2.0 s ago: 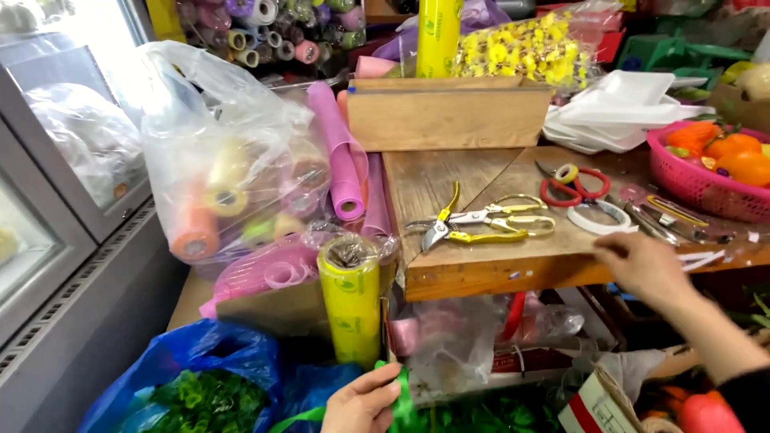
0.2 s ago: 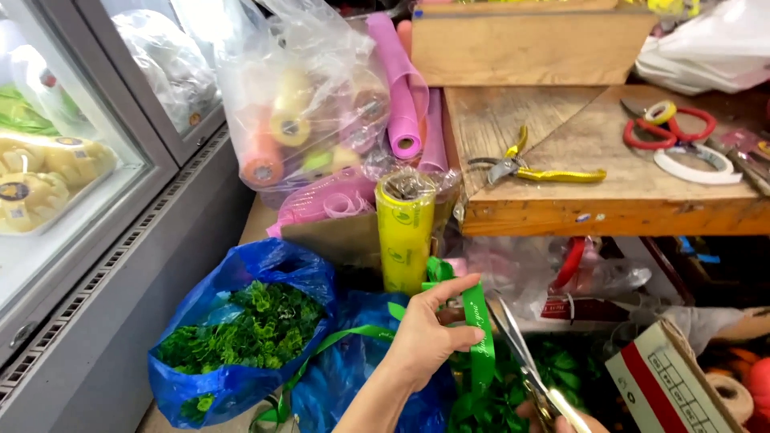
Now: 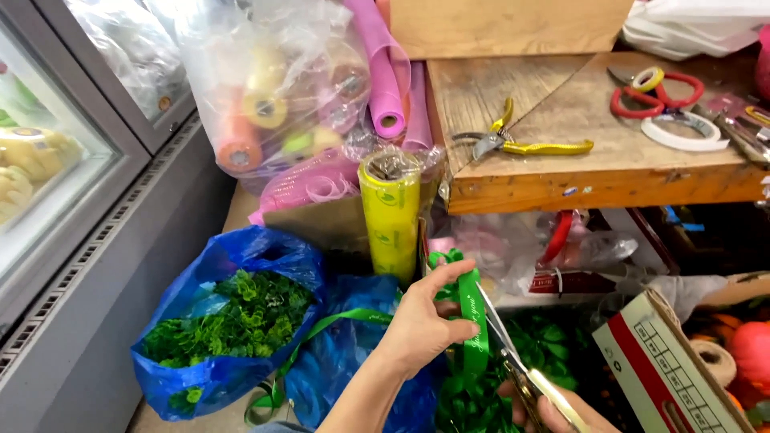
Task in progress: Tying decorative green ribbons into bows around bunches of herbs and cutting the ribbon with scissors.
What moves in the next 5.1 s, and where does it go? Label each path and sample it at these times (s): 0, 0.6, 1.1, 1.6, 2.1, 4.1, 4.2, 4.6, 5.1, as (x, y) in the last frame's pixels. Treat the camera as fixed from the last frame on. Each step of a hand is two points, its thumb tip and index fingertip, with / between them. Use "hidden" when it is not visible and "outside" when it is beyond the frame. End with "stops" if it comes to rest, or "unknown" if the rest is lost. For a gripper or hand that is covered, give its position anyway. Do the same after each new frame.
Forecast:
gold-handled scissors: hidden (523, 376) (524, 374) (527, 374) hidden hidden (591, 315) (648, 100) (613, 127)
green ribbon bow: (460, 295) (462, 296) (461, 295) (460, 296) (427, 260) (417, 282) (426, 295) hidden hidden
left hand: (476, 327)/(479, 264) (477, 335)/(481, 270) (474, 333)/(479, 263) (466, 326)/(469, 258) (450, 293)/(432, 243) (427, 273)/(431, 267) (448, 283)/(453, 289) (491, 343)/(482, 311) (410, 273)/(407, 262)

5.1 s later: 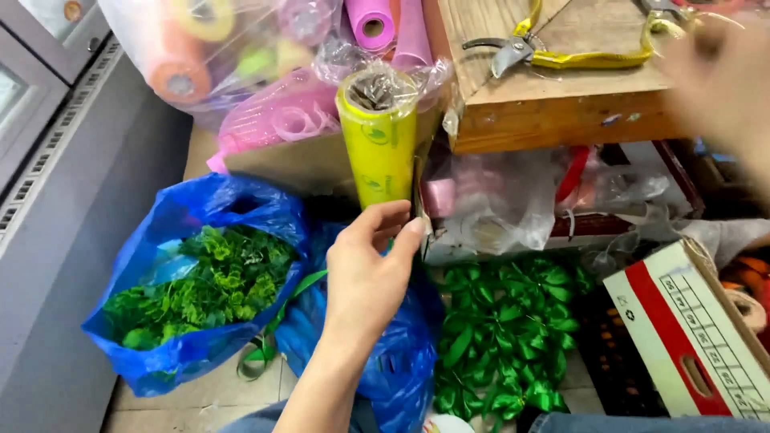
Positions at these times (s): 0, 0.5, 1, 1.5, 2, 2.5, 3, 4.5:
green printed ribbon looped into a bow: hidden hidden hidden (459, 350) (577, 260) (760, 321) (718, 287) (566, 275)
white ribbon spool: (449, 426) (449, 426) (449, 426) (449, 426) (461, 344) (481, 296) stops
left hand: (419, 222)/(414, 208) (412, 219)/(415, 212) (419, 224)/(422, 219) (430, 227)/(435, 220) (458, 233)/(458, 216) (563, 362)/(606, 309) (630, 374)/(614, 333) (545, 303)/(545, 294)

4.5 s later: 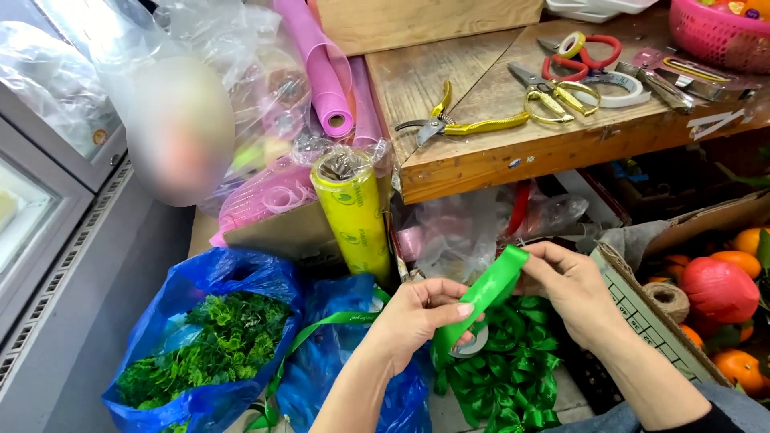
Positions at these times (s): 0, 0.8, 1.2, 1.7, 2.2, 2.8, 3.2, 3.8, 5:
green printed ribbon looped into a bow: (491, 286) (492, 288) (499, 302) (445, 271) (355, 235) (361, 233) (375, 236) (482, 289) (459, 273)
left hand: (472, 307)/(475, 302) (487, 300)/(484, 309) (487, 316)/(490, 296) (450, 278)/(438, 291) (363, 240)/(356, 254) (370, 235)/(368, 246) (383, 239)/(379, 247) (484, 303)/(481, 298) (465, 276)/(458, 283)
right hand: (516, 257)/(507, 262) (510, 271)/(497, 264) (502, 282)/(488, 264) (518, 274)/(502, 261) (512, 156)/(506, 152) (469, 140)/(474, 140) (462, 134)/(470, 142) (496, 266)/(500, 277) (502, 287)/(498, 287)

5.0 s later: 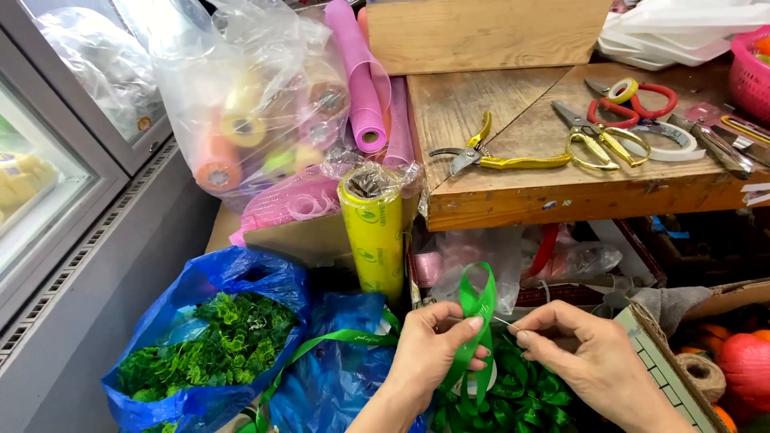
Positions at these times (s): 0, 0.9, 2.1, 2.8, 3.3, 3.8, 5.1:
green printed ribbon looped into a bow: (478, 315) (484, 319) (482, 322) (488, 319) (489, 323) (498, 318) outside
left hand: (483, 320)/(475, 327) (483, 324)/(486, 323) (487, 322)/(480, 321) (481, 318)/(482, 320) (484, 320)/(487, 324) (490, 320)/(494, 322) (533, 414)/(508, 431)
right hand: (522, 338)/(517, 337) (514, 341)/(511, 342) (511, 333)/(502, 332) (522, 324)/(514, 324) (522, 324)/(515, 324) (515, 324)/(490, 309) outside

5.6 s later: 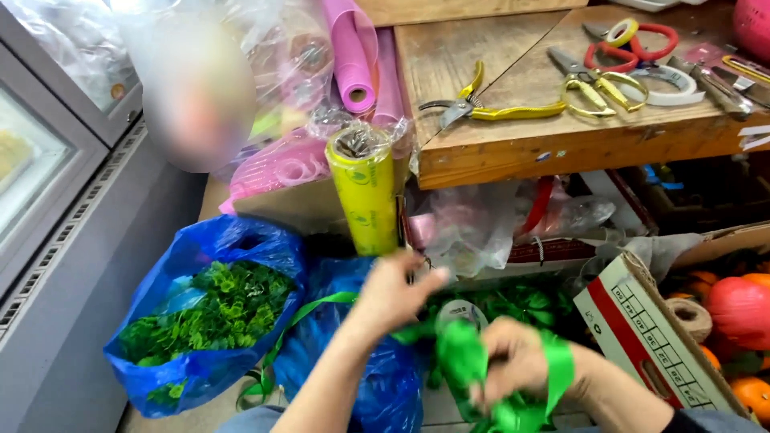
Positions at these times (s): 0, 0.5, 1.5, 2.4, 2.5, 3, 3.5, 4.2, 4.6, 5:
green printed ribbon looped into a bow: (472, 358) (488, 396) (500, 292) (497, 293) (492, 296) (497, 298) (530, 299) (516, 289) (501, 289) (506, 288)
left hand: (448, 273)/(434, 275) (522, 335)/(517, 360) (470, 293)/(467, 269) (476, 304)/(475, 268) (476, 308)/(478, 271) (490, 319)/(489, 269) (484, 305)/(480, 288) (471, 302)/(481, 279) (476, 304)/(483, 277) (485, 308)/(486, 274)
right hand: (483, 403)/(474, 403) outside/(468, 430) (505, 285)/(488, 281) (497, 288)/(484, 285) (491, 292)/(480, 285) (488, 295)/(476, 279) (523, 306)/(513, 315) (508, 292)/(500, 295) (501, 295)/(489, 286) (501, 292)/(489, 289)

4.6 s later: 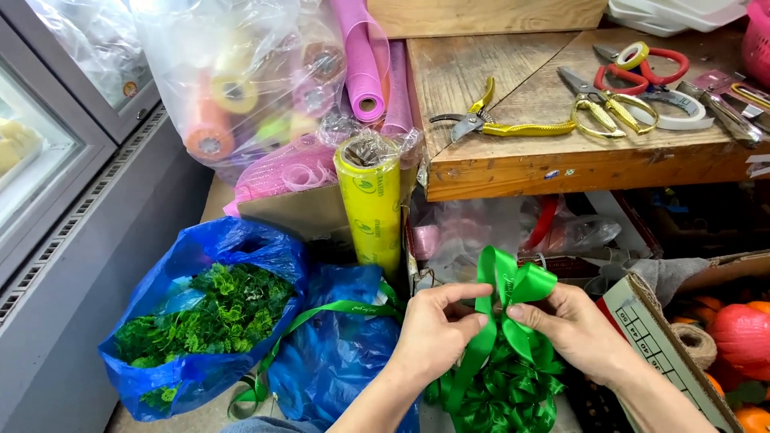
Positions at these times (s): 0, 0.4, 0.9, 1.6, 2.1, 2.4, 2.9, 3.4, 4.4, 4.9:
green printed ribbon looped into a bow: (510, 303) (515, 303) (507, 313) (705, 226) (511, 354) (503, 356) (479, 317) (515, 302) (512, 298) (509, 299)
left hand: (484, 317)/(492, 290) (494, 322)/(496, 288) (484, 329)/(494, 286) (475, 302)/(486, 265) (458, 279)/(440, 259) (487, 316)/(502, 368) (471, 277)/(484, 283) (469, 300)/(451, 277) (489, 315)/(488, 285) (489, 309)/(489, 278)
right hand: (509, 309)/(497, 300) (509, 306)/(497, 303) (491, 314)/(478, 302) (677, 243)/(681, 230) (494, 376)/(483, 380) (495, 398)/(496, 400) (486, 342)/(481, 345) (508, 298)/(490, 305) (512, 297)/(495, 297) (509, 294)/(502, 295)

